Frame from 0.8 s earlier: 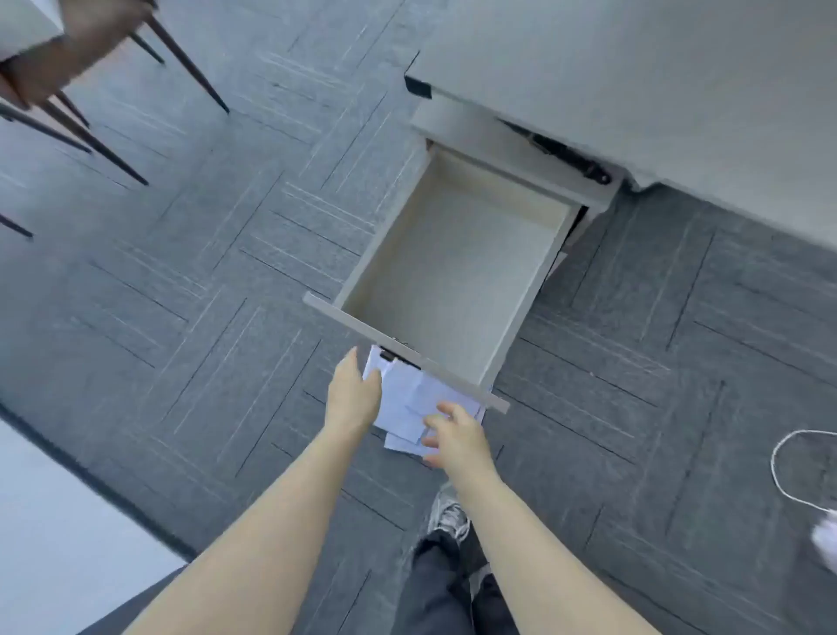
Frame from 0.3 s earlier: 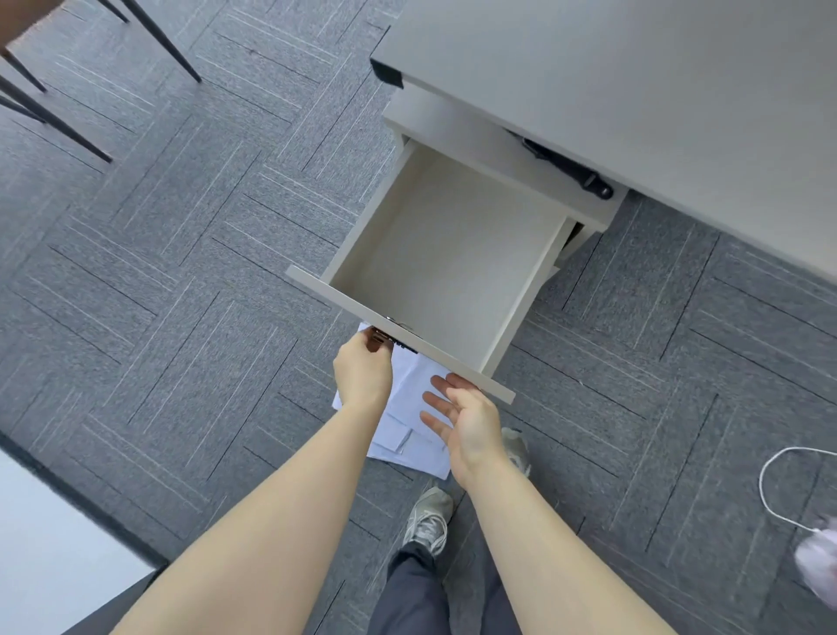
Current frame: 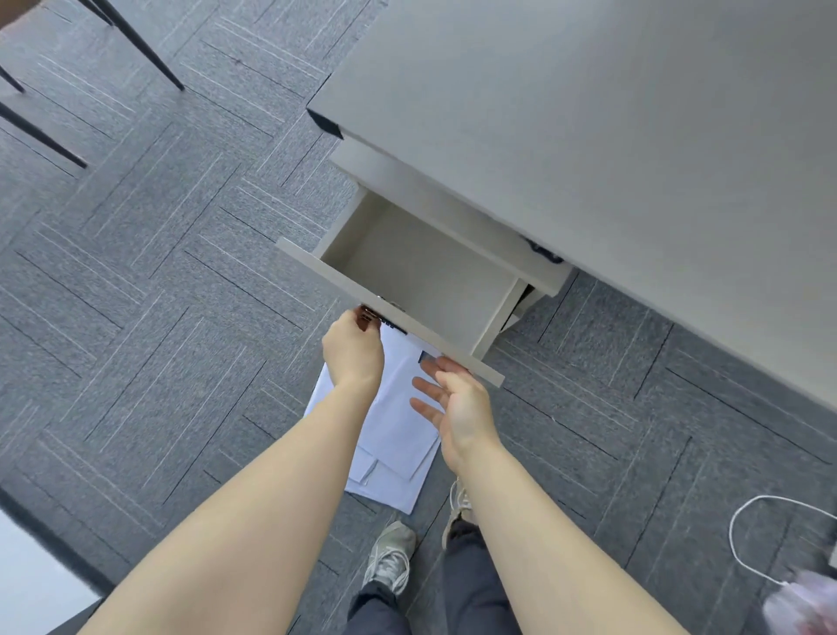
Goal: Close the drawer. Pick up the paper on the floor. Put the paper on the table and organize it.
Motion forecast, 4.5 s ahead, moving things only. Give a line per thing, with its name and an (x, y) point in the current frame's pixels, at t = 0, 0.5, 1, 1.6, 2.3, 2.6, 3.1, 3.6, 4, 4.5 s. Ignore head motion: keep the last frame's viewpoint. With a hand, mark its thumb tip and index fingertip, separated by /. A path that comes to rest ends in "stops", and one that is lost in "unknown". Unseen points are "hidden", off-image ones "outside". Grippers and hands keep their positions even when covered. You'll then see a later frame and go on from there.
light gray drawer with black lock: (391, 313) (443, 250) (444, 250) (437, 253) stops
stack of white paper sheets: (390, 426) (390, 426) (390, 426) (390, 426) (390, 426) (379, 408) (371, 406) (290, 326) outside outside
left hand: (371, 318)/(376, 319) (422, 243)/(417, 251) (418, 245)/(412, 252) (315, 366)/(325, 375) (324, 401)/(312, 405) (339, 398)/(319, 393) (338, 421)/(338, 413) (214, 411)/(224, 392) outside outside
right hand: (440, 377)/(434, 360) (486, 296)/(481, 280) (489, 301)/(485, 278) (429, 371)/(436, 355) (417, 441)/(437, 455) (395, 433)/(410, 439) (379, 430)/(387, 433) (293, 402)/(284, 407) (110, 156)/(81, 209) outside

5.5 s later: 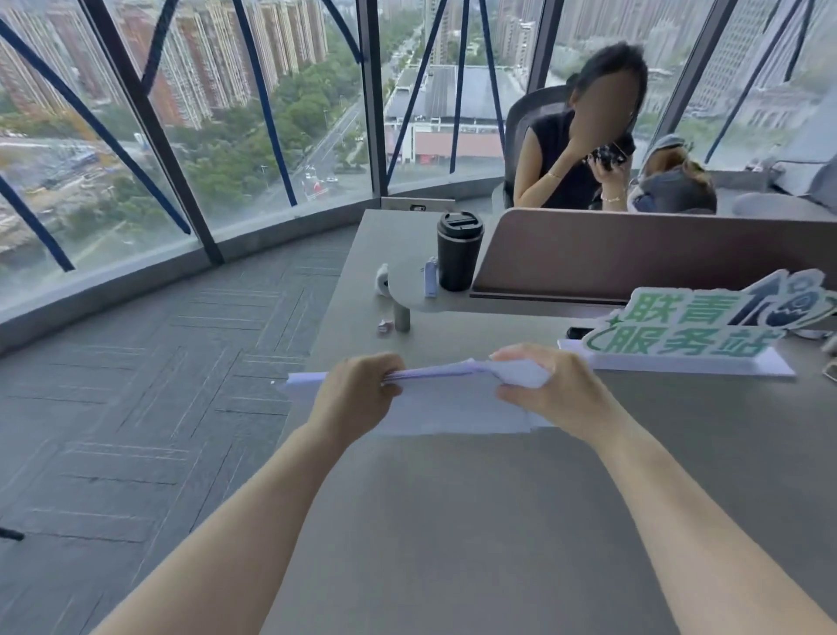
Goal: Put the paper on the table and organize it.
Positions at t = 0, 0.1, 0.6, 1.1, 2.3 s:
stack of white paper sheets: (432, 397) (426, 405) (449, 427) (448, 454) (377, 414)
left hand: (393, 386)/(386, 385) (402, 384)/(395, 385) (366, 425)/(364, 389) (375, 436)/(379, 422) (307, 408)/(286, 400)
right hand: (502, 395)/(491, 367) (497, 409)/(499, 403) (541, 425)/(541, 403) (516, 436)/(512, 418) (428, 410)/(454, 408)

